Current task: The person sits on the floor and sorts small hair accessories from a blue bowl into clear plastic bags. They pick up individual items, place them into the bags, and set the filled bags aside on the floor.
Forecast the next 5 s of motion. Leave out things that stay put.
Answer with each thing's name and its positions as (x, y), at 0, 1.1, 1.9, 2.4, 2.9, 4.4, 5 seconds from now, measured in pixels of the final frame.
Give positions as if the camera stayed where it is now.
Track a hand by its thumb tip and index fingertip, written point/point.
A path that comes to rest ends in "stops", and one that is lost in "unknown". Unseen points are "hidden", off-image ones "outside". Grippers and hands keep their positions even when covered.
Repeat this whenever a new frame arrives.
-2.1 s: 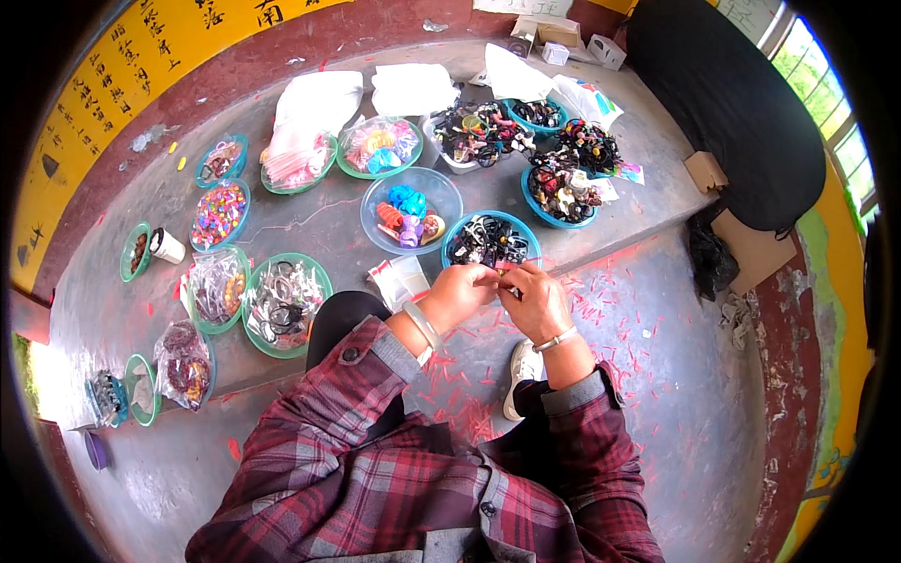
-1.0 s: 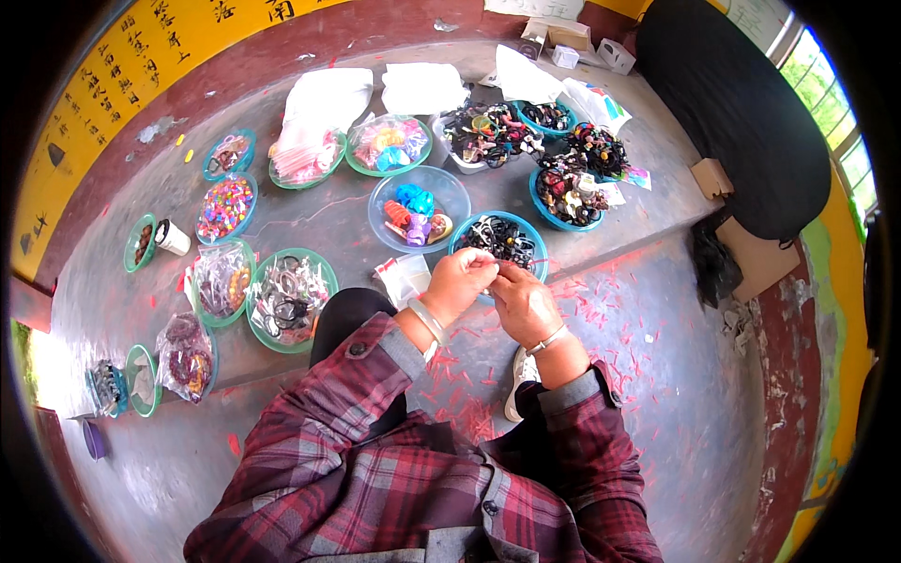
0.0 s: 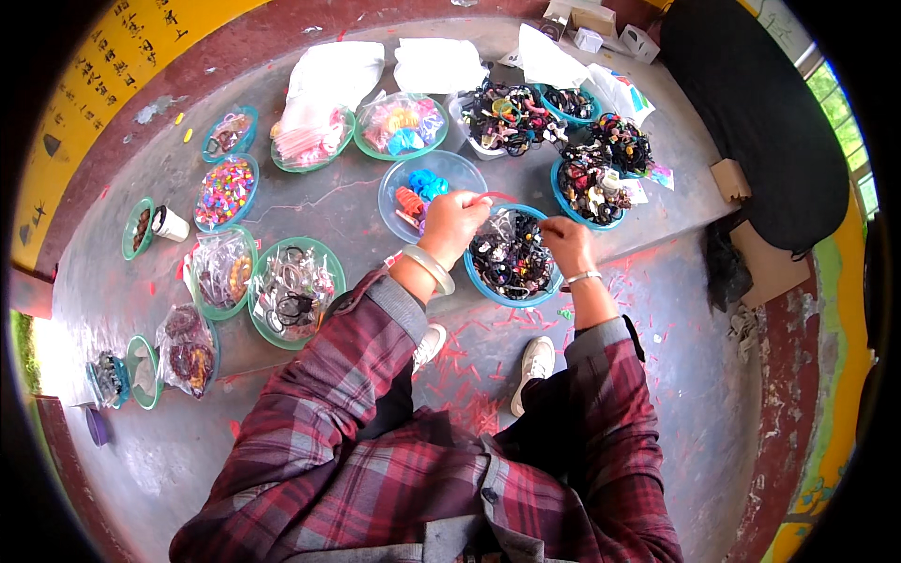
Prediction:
small clear plastic bag: (493, 222) (504, 234) (528, 262) (527, 267) (530, 272) (533, 268) (539, 264)
black hair tie: hidden (554, 240) (542, 249) (542, 256) (539, 265) stops
left hand: (487, 204)/(488, 210) (494, 216)/(487, 227) (528, 257)/(520, 259) (524, 252)/(522, 255) (528, 258)/(530, 255) (532, 248)/(543, 250) (530, 232)/(539, 242)
right hand: (545, 234)/(540, 226) (573, 230)/(570, 228) (562, 252)/(558, 241) (566, 257)/(559, 247) (558, 260)/(554, 256) (566, 275)/(540, 254) (553, 250)/(550, 248)

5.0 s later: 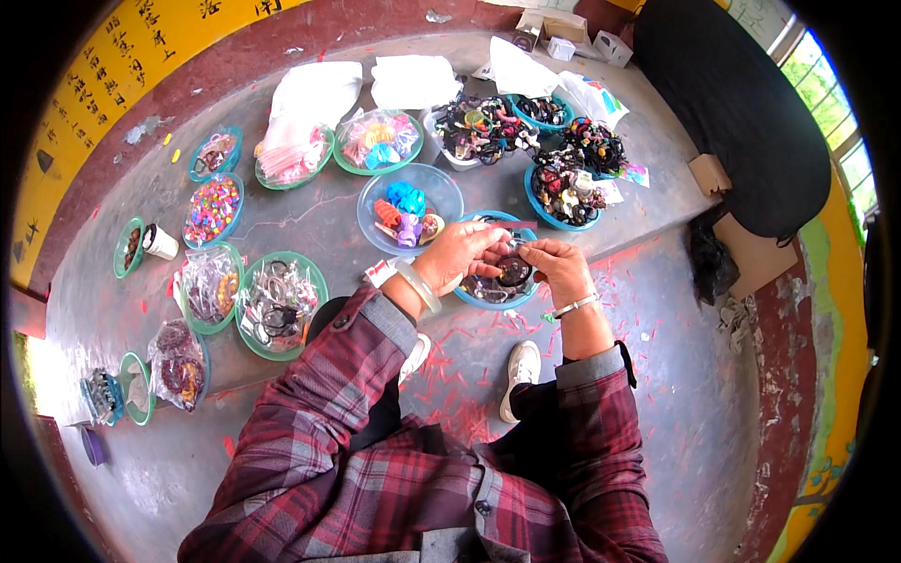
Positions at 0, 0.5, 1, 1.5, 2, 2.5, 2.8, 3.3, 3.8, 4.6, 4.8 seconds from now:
small clear plastic bag: (511, 263) (505, 256) (501, 241) (505, 254) (506, 256) (503, 253) (507, 258) (504, 261) stops
black hair tie: (512, 269) (505, 259) (500, 249) (503, 264) (503, 266) (498, 266) hidden hidden hidden hidden hidden
left hand: (500, 231)/(510, 242) (494, 231)/(502, 239) (486, 219)/(498, 224) (495, 229)/(506, 233) (500, 232)/(513, 235) (492, 233)/(505, 236) (502, 244)/(514, 248) (507, 261)/(512, 264) stops
right hand: (525, 249)/(522, 248) (527, 244)/(525, 246) (520, 253)/(517, 256) (523, 250)/(523, 242) (535, 243)/(528, 245) (538, 240)/(539, 236) (520, 249)/(519, 240) (513, 259)/(518, 263) stops

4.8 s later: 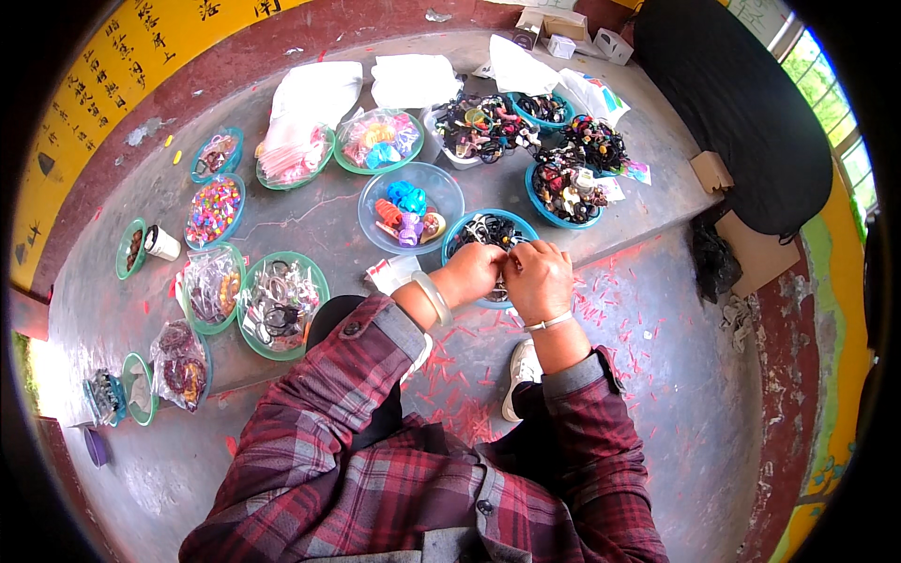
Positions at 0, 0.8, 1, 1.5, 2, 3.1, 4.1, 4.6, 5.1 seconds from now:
black hair tie: hidden hidden hidden hidden hidden (491, 268) (495, 273) (506, 280) (512, 281)
left hand: (506, 266)/(511, 266) (507, 251)/(514, 256) (510, 257)/(519, 259) (509, 260)/(517, 261) (511, 260)/(513, 255) (492, 229)/(502, 237) (495, 233)/(505, 242) (501, 231)/(516, 242) (509, 244)/(516, 242)
right hand: (515, 261)/(519, 261) (518, 256)/(520, 249) (517, 256)/(521, 252) (518, 254)/(522, 255) (520, 257)/(523, 256) (609, 276)/(611, 274) (633, 285)/(636, 287) (535, 263)/(536, 253) (536, 257)/(533, 257)

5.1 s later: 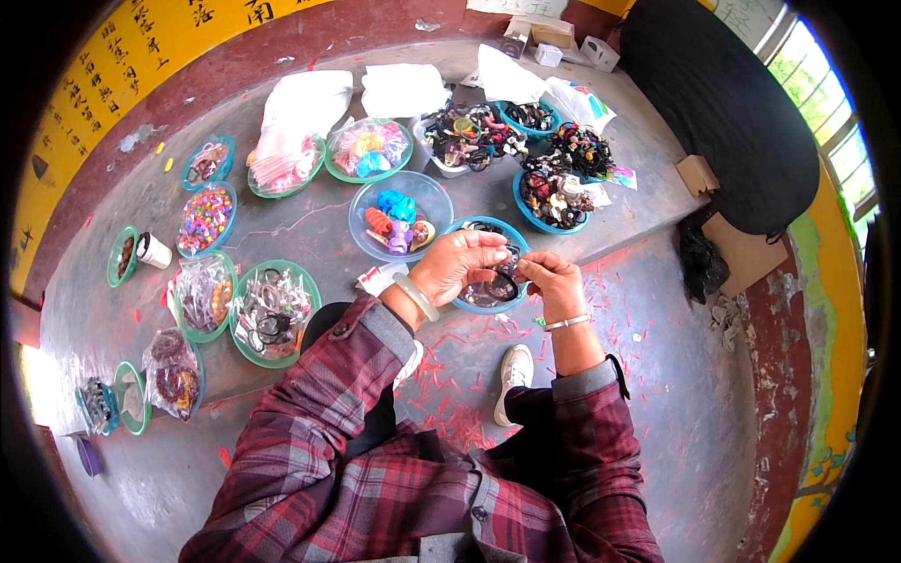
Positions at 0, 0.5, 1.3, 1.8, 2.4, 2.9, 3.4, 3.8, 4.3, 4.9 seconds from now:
small clear plastic bag: (501, 277) (502, 282) (502, 279) (501, 277) (502, 280) (512, 269) (504, 279) (493, 270) (451, 264) (249, 329)
black hair tie: (501, 286) (502, 291) (502, 287) (501, 284) (504, 288) (517, 277) (504, 285) (492, 276) (467, 281) (249, 331)
left hand: (497, 249)/(504, 248) (494, 252)/(502, 252) (494, 244)/(503, 250) (494, 250)/(498, 253) (498, 251)/(507, 257) (494, 241)/(504, 241) (498, 269)/(501, 268) (473, 254)/(478, 255) (425, 257)/(432, 258) (229, 326)/(230, 323)
right hand: (524, 262)/(521, 262) (527, 264)/(521, 255) (530, 264)/(522, 258) (530, 255)/(525, 243) (522, 259)/(520, 256) (537, 256)/(536, 255) (520, 267)/(520, 265) (514, 255)/(514, 253) (525, 244)/(515, 237) (509, 259)/(503, 265)

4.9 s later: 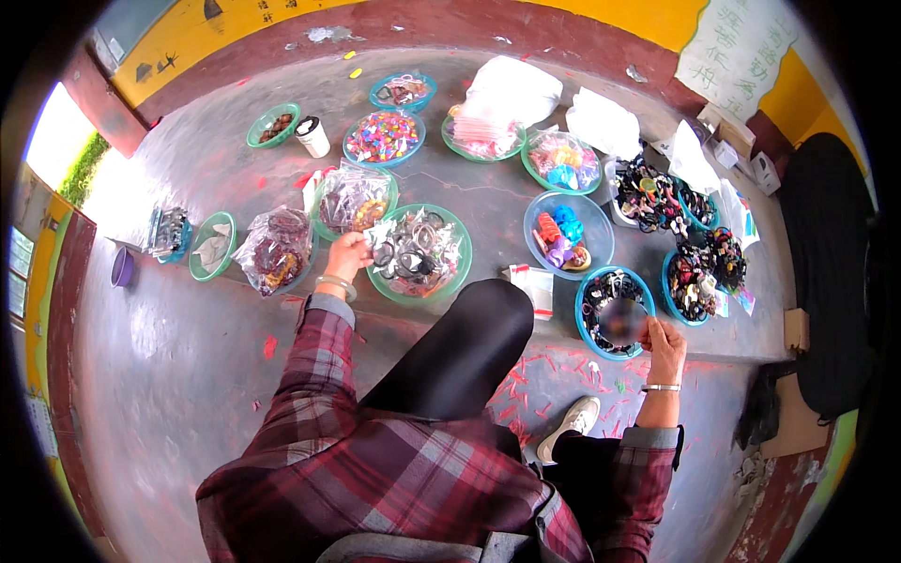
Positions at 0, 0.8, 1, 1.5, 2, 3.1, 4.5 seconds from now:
stack of clear bags with red strips: (531, 290) (531, 290) (531, 290) (531, 290) (561, 291) (673, 323) (685, 330)
left hand: (368, 240)/(370, 238) (407, 213)/(407, 210) (533, 172)/(537, 176) (498, 287)/(496, 292) (534, 291)/(535, 291) (628, 313)/(635, 312) (629, 318)/(644, 309)
right hand: (654, 319)/(645, 321) (642, 318)/(634, 319) (641, 316)/(632, 317) (648, 321)/(639, 321) (635, 324)/(633, 320) (647, 325)/(648, 318) (657, 331)/(661, 335)

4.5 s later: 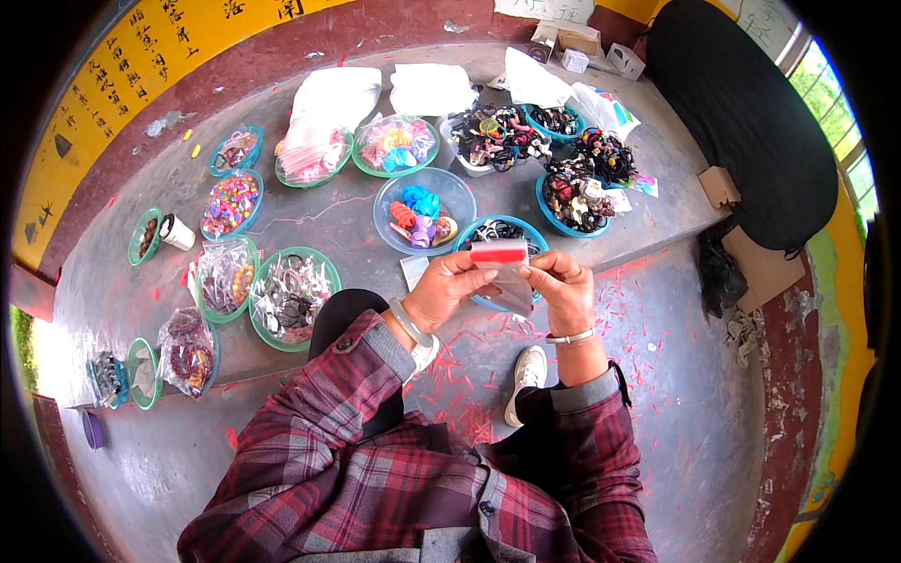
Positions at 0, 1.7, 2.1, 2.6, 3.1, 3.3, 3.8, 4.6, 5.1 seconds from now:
stack of clear bags with red strips: (503, 273) (494, 269) (480, 271) (421, 291) (400, 275) stops
small clear plastic bag: hidden (542, 265) (579, 241) (564, 239) (527, 252) (501, 260) (499, 258) (492, 280) (514, 262)
left hand: (488, 272)/(503, 255) (479, 259)/(483, 266) (463, 257)/(469, 261) (413, 283)/(414, 279) (440, 245)/(453, 255) (468, 224)/(489, 246) (486, 241)/(497, 242) (496, 255)/(502, 258) (504, 264)/(506, 266)
right hand: (524, 270)/(531, 272) (563, 254)/(558, 257) (601, 249)/(598, 249) (589, 249)/(582, 251) (550, 251)/(547, 248) (510, 286)/(506, 278) (527, 259)/(525, 252) (501, 288)/(499, 292) (527, 261)/(521, 261)

